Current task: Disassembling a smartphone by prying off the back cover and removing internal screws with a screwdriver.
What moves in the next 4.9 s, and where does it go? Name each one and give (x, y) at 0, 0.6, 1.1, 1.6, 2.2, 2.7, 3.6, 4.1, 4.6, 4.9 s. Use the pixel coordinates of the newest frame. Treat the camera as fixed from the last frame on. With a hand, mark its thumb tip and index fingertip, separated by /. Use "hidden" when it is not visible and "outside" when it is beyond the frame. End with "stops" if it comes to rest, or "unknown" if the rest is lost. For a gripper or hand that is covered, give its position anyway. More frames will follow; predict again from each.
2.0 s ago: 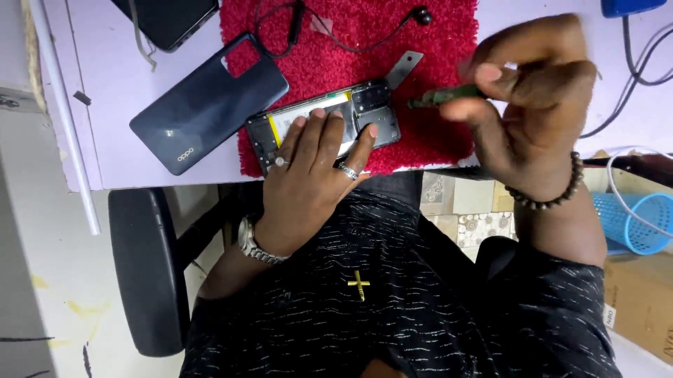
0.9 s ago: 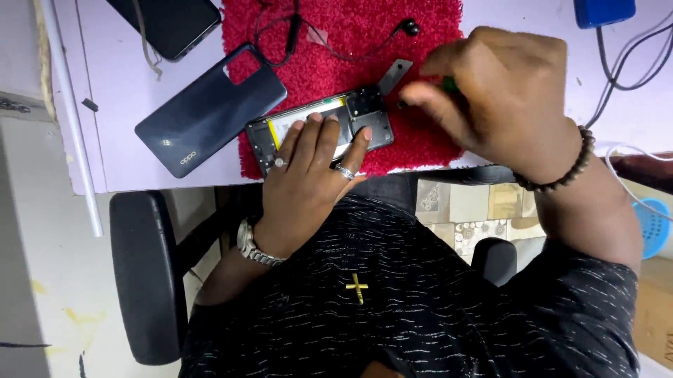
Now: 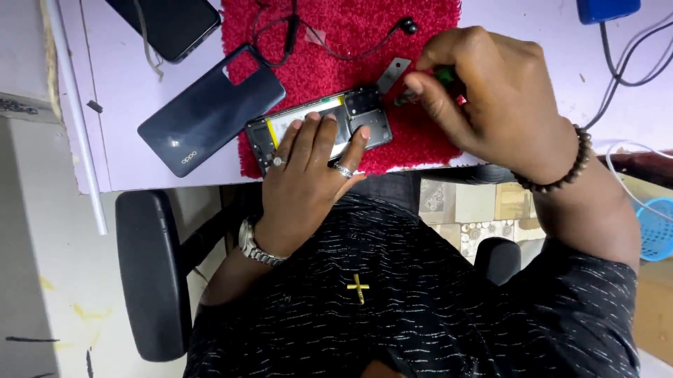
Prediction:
green precision screwdriver: (440, 77) hidden hidden hidden hidden (431, 60) (426, 100) (423, 129) (429, 112) (430, 111)
opened smartphone with exposed battery: (319, 131) (318, 131) (317, 130) (317, 129) (315, 130) (318, 134) (304, 150) stops
left hand: (366, 177)/(366, 130) (364, 178)/(363, 129) (363, 177)/(365, 129) (362, 177)/(364, 129) (363, 176)/(362, 130) (363, 179)/(363, 133) (349, 169)/(344, 169) stops
right hand: (411, 79)/(428, 63) (393, 109)/(390, 106) (399, 108)/(399, 121) (403, 111)/(397, 123) (392, 114)/(388, 119) (416, 75)/(408, 64) (438, 103)/(444, 66) (420, 121)/(412, 116) (395, 125)/(409, 98) (404, 123)/(412, 107)

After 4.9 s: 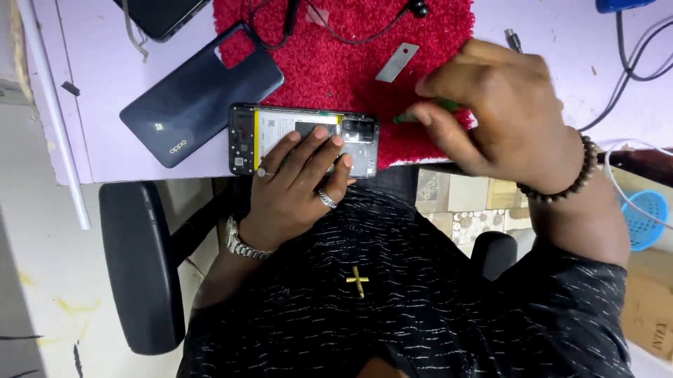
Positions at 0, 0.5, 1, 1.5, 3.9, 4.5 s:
green precision screwdriver: (444, 105) (446, 110) (436, 120) (436, 97) (401, 53) (401, 53)
smartphone in a blue case: (624, 4) (624, 4) (624, 4) (624, 4) hidden outside
left hand: (350, 164)/(351, 160) (348, 162)/(351, 159) (347, 163)/(349, 158) (362, 180)/(349, 160) (338, 126)/(327, 102) (334, 123)/(328, 104)
right hand: (415, 117)/(422, 99) (419, 116)/(426, 100) (423, 125)/(425, 102) (411, 110)/(417, 77) outside outside

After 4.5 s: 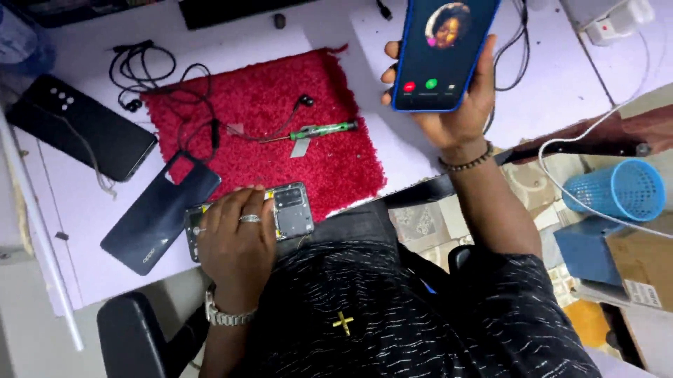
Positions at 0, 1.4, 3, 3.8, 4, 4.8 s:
opened smartphone with exposed battery: (250, 220) (252, 222) (279, 214) (265, 219) (266, 217) (261, 225)
smartphone in a blue case: (446, 37) (432, 35) (483, 68) (504, 75) (497, 75) (554, 358)
left hand: (269, 200)/(262, 187) (268, 202)/(263, 193) (287, 193)/(282, 184) (277, 199)/(270, 191) (277, 198)/(272, 190) (274, 204)/(270, 195)
right hand: (493, 43)/(414, 23) (487, 60)/(417, 17) (480, 95)/(454, 69) (520, 110)/(463, 66) (512, 111)/(462, 65) (584, 355)/(573, 372)

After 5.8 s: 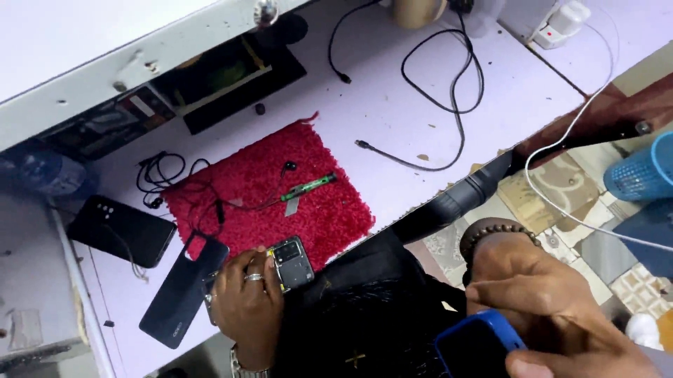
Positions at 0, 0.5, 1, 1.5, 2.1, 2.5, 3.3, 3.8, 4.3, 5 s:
smartphone in a blue case: (480, 349) (482, 344) (482, 343) (478, 340) (480, 342) (476, 347) (461, 340) (457, 334) (464, 334) (458, 330)
left hand: (268, 255)/(263, 251) (267, 255)/(265, 251) (269, 255)/(266, 251) (271, 255)/(267, 250) (271, 256)/(266, 249) (271, 256)/(266, 248) (267, 243)/(256, 235) stops
right hand: (509, 335)/(605, 359) (509, 331)/(525, 358) (530, 355)/(534, 355) (529, 340)/(532, 350) (521, 338)/(534, 351) (498, 327)/(530, 351) (528, 337)/(496, 327) (524, 331)/(487, 320) (520, 343)/(487, 318) (527, 336)/(489, 314)

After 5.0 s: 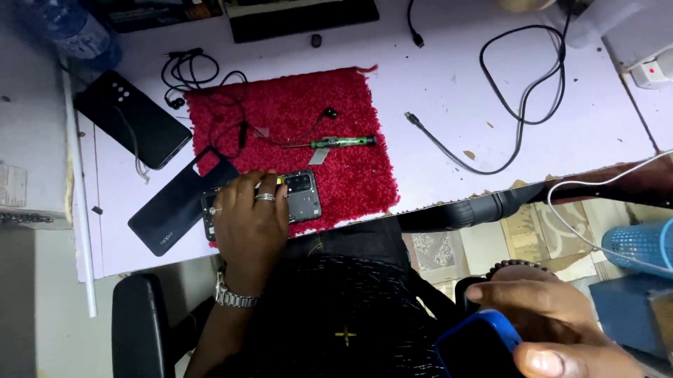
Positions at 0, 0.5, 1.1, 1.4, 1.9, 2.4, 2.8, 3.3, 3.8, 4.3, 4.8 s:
smartphone in a blue case: (477, 347) (455, 342) (452, 337) (453, 340) (456, 347) (458, 350) (458, 355) (476, 368) (474, 374) (456, 365) (456, 363)
left hand: (283, 187)/(272, 172) (285, 188)/(271, 173) (283, 187)/(271, 173) (283, 187)/(271, 174) (278, 187)/(267, 172) (280, 187)/(270, 174) (280, 186)/(267, 173) (284, 187)/(282, 202) (270, 186)/(267, 202) (271, 180)/(275, 182) (278, 193)/(281, 184)
right hand: outside/(524, 345) (517, 367)/(503, 335) (509, 356)/(496, 326) (501, 356)/(482, 324) (519, 362)/(500, 337) (516, 376)/(503, 338) (526, 376)/(500, 345) (543, 369)/(514, 360) outside/(514, 366) outside/(496, 353) outside/(496, 351)

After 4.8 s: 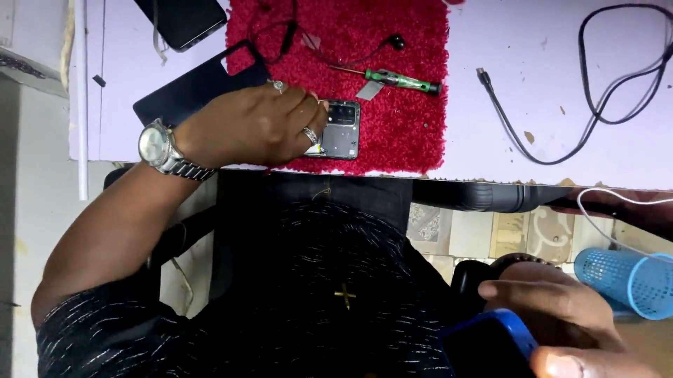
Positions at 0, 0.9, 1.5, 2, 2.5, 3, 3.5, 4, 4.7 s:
smartphone in a blue case: (487, 347) (480, 344) (476, 343) (475, 343) (472, 341) (471, 338) stops
left hand: (313, 117)/(319, 107) (316, 133)/(320, 109) (317, 132)/(319, 111) (315, 133)/(320, 110) (312, 124)/(319, 110) (314, 132)/(320, 110) (314, 128)/(320, 108) (313, 129)/(320, 109) (311, 123)/(319, 108)
right hand: outside/(547, 349) (547, 374)/(539, 345) (536, 367)/(530, 345) (544, 372)/(534, 346) (545, 375)/(526, 345) (541, 372)/(527, 342) (532, 376)/(528, 338) (546, 369)/(525, 339) (524, 364)/(523, 328)

